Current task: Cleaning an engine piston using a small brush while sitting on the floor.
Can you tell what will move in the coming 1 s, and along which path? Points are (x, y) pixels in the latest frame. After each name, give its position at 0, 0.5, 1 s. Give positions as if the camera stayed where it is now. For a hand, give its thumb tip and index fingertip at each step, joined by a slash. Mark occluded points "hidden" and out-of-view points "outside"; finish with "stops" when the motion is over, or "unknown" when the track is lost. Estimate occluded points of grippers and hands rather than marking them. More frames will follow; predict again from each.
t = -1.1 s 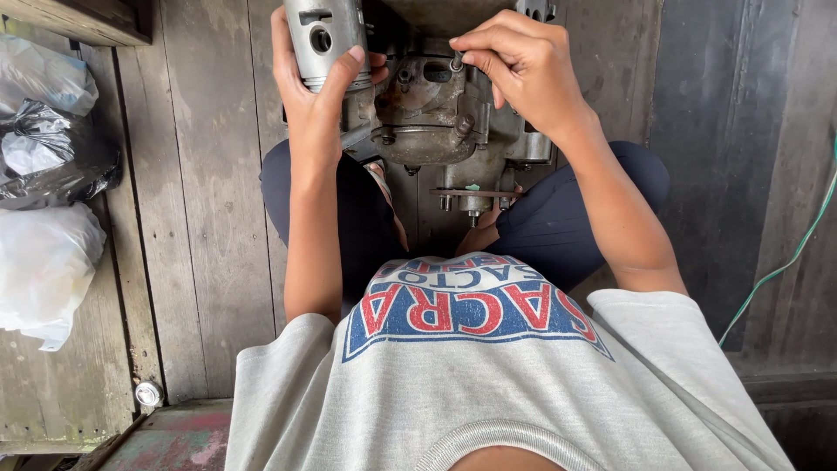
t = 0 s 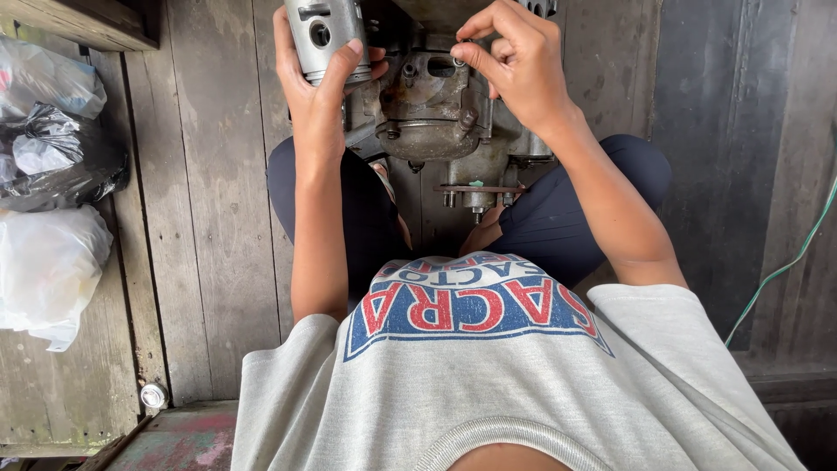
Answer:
right hand: (453, 47)/(467, 41) (477, 51)/(475, 14) (462, 42)/(482, 26)

